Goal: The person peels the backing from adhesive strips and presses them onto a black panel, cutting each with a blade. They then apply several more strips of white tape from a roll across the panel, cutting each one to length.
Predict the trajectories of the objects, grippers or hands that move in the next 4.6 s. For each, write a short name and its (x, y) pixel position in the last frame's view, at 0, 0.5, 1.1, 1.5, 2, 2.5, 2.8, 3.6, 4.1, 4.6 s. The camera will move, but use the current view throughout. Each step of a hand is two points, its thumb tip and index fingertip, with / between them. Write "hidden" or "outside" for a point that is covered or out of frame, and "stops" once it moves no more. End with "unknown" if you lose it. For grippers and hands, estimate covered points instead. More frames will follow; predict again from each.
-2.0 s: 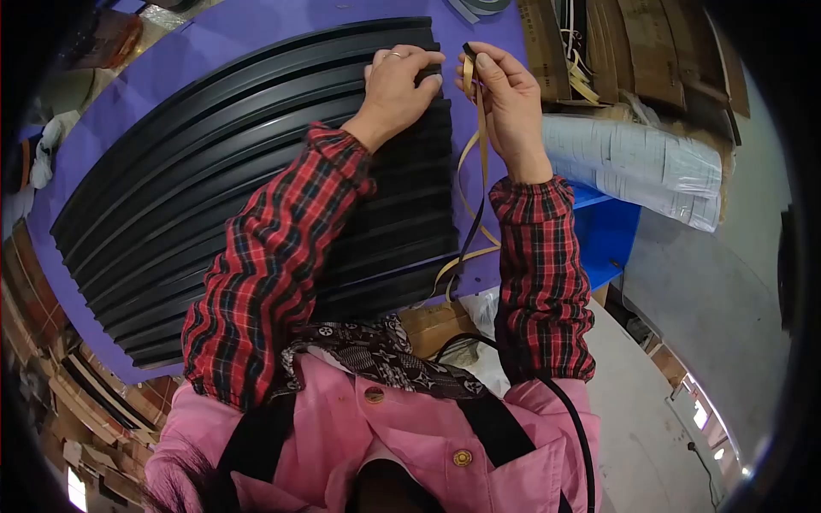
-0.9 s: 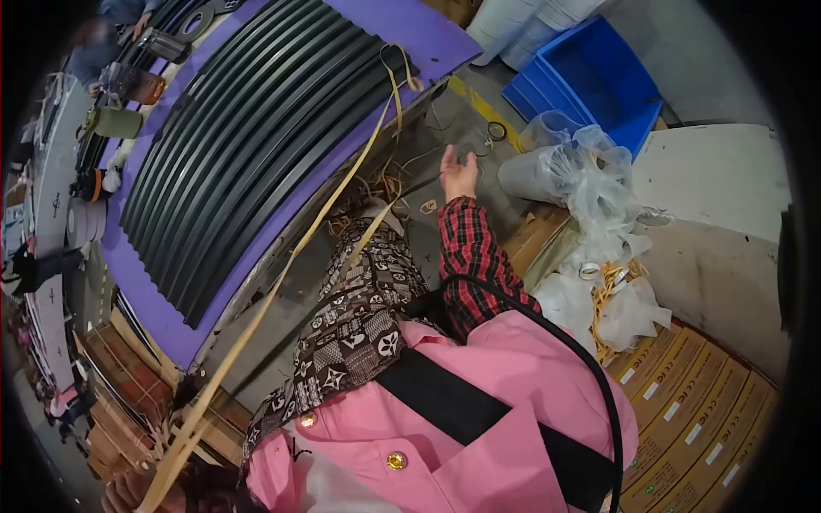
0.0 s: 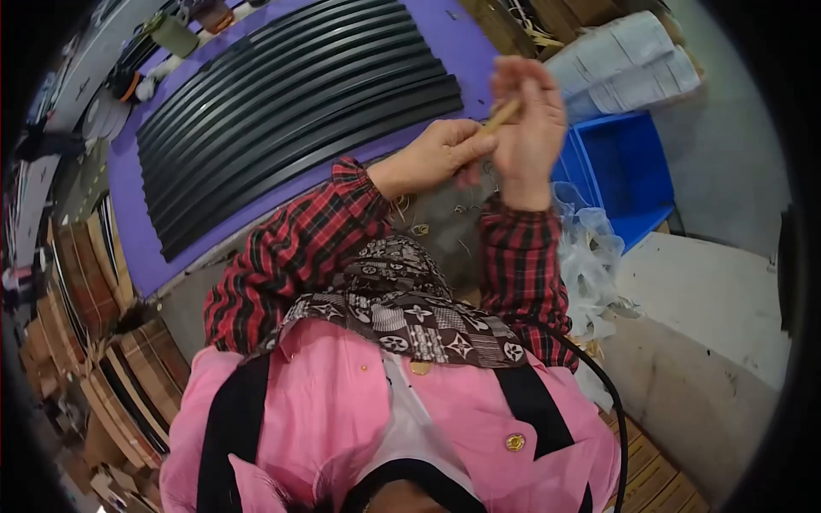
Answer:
black adhesive strip with yellow backing: (498, 119) (414, 174) (419, 156) (342, 157) (320, 150) (382, 110) (553, 64) (147, 140) (148, 140) (216, 62)
left hand: (478, 149)/(478, 149) (325, 179)/(317, 189) (292, 198)/(284, 205) (314, 157)/(313, 148) (305, 164)/(303, 160) (244, 259)/(243, 255) (222, 188)/(224, 180) (145, 145)/(146, 146) stops
right hand: (539, 86)/(535, 71) (617, 168)/(624, 158) (570, 137)/(571, 139) (468, 135)/(460, 122) (350, 136)/(337, 128) outside unknown

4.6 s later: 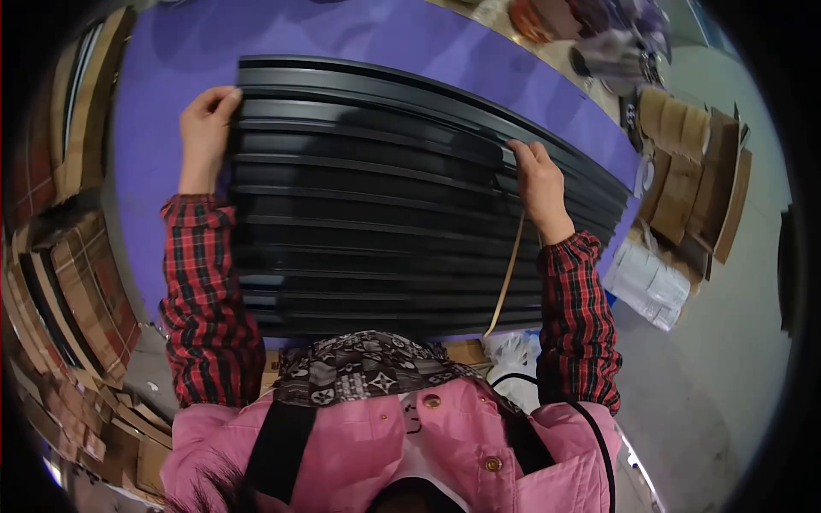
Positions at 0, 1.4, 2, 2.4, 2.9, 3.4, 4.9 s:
black adhesive strip with yellow backing: (503, 151) (565, 181) (576, 209) (555, 178) (629, 253) (633, 243) (620, 208)
left hand: (236, 92)/(236, 90) (216, 96)/(218, 94) (482, 182)/(471, 157) (511, 230)/(512, 221) (638, 300)/(641, 269) (630, 286)/(628, 274) (623, 204)/(622, 200)
right hand: (517, 162)/(506, 143) (567, 190)/(567, 177) (509, 312)/(517, 297) (557, 175)/(564, 167) (683, 348)/(683, 343) (642, 259)/(642, 251) (622, 206)/(622, 204)

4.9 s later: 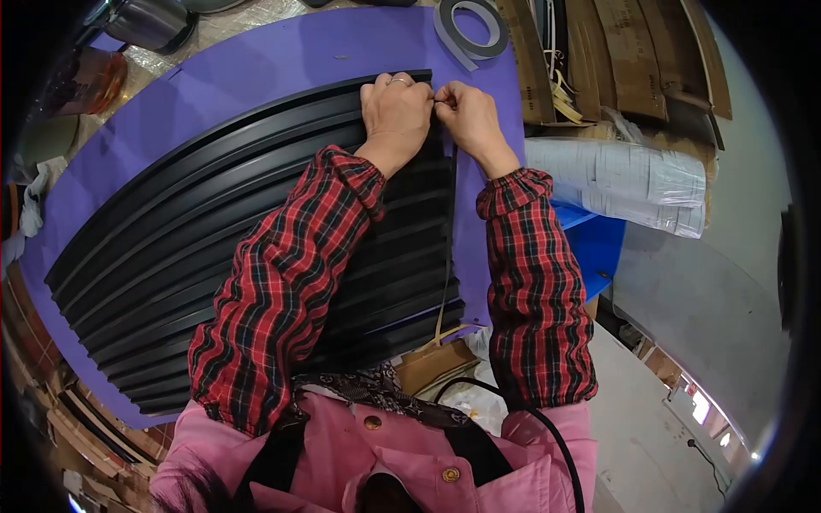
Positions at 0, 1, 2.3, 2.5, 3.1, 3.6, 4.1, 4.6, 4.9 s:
black adhesive strip with yellow backing: (439, 109) (216, 352) (52, 273) (53, 273) (89, 291) (71, 300) (52, 274) stops
left hand: (431, 99)/(429, 94) (207, 305)/(237, 293) (49, 281)/(51, 275) (47, 279)/(52, 275) (49, 275)/(53, 272) (51, 275)/(53, 268) (48, 283)/(51, 274) (47, 277)/(53, 275) (49, 272)/(55, 270)

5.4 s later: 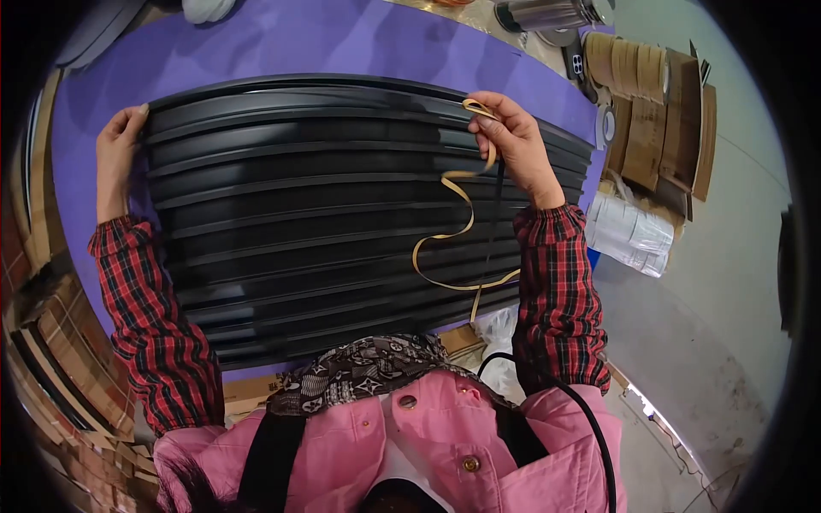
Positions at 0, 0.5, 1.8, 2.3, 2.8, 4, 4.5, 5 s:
black adhesive strip with yellow backing: (464, 103) (455, 92) (436, 88) (432, 88) (501, 118) (613, 179) (605, 144) (597, 142)
left hand: (145, 105)/(149, 111) (143, 107)/(147, 113) (138, 111)/(142, 114) (137, 111)/(141, 114) (136, 111)/(140, 115) (600, 224)/(590, 214) (379, 59)/(374, 58) (368, 60)/(364, 59)
right hand: (479, 116)/(466, 98) (459, 98)/(455, 88) (441, 88)/(441, 92) (438, 88)/(441, 93) (569, 122)/(564, 115) (619, 189)/(617, 176) (595, 143)/(593, 141) (587, 139)/(588, 138)

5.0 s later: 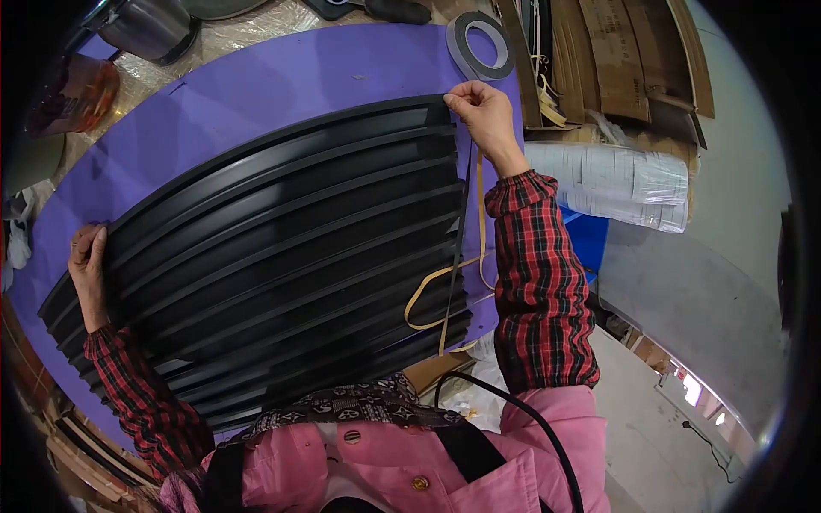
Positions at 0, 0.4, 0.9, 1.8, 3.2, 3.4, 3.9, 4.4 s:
black adhesive strip with yellow backing: (445, 99) (446, 100) (444, 96) (544, 396) (535, 426) (540, 423) (557, 438) hidden
left hand: (100, 233)/(102, 229) (199, 145)/(201, 130) (436, 93)/(431, 92) (355, 434)/(357, 426) (556, 410)/(561, 400) (531, 426)/(534, 419) (541, 439)/(547, 436) (408, 413)/(406, 403)
right hand: (448, 98)/(450, 96) (449, 98)/(451, 94) (447, 98)/(450, 95) (589, 490)/(590, 489) (547, 423)/(552, 420) (544, 426)/(549, 423) (566, 440)/(570, 439) (493, 367)/(503, 353)

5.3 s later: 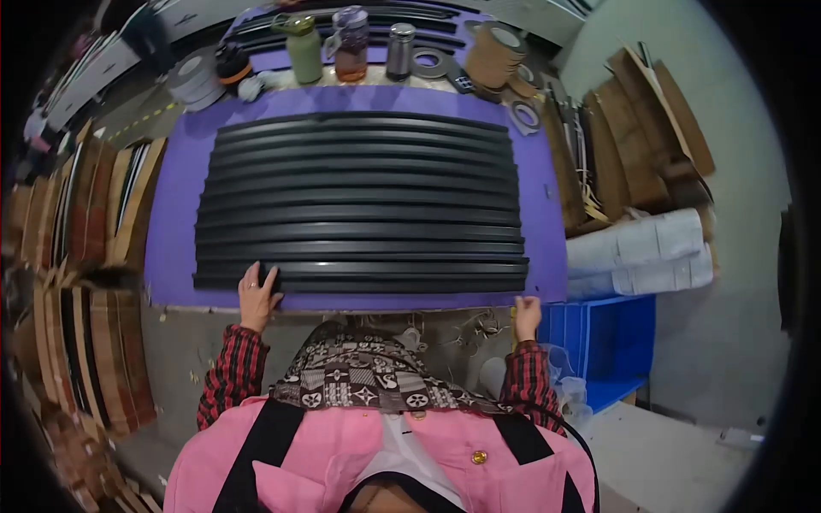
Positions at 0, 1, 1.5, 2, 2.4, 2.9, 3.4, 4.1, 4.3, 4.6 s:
roll of white tape: (523, 117) (523, 117) (539, 123) (408, 190) (337, 259) (423, 256) (427, 260) (542, 253) (573, 254) (559, 248)
left hand: (278, 296)/(276, 268) (283, 280)/(287, 250) (330, 288)/(328, 272) (364, 211)/(370, 205) (265, 276)/(263, 277) (203, 264)/(203, 266) (202, 265)/(198, 268) (380, 270)/(393, 252) (376, 271)/(391, 253) (371, 272)/(390, 254)
right hand: (515, 297)/(523, 299) (512, 177)/(512, 177) (526, 130)/(529, 128) (382, 204)/(393, 183) (367, 257)/(352, 237) (394, 254)/(404, 251) (394, 257)/(406, 250) (547, 257)/(548, 252) (549, 250)/(553, 253) (532, 245)/(541, 250)

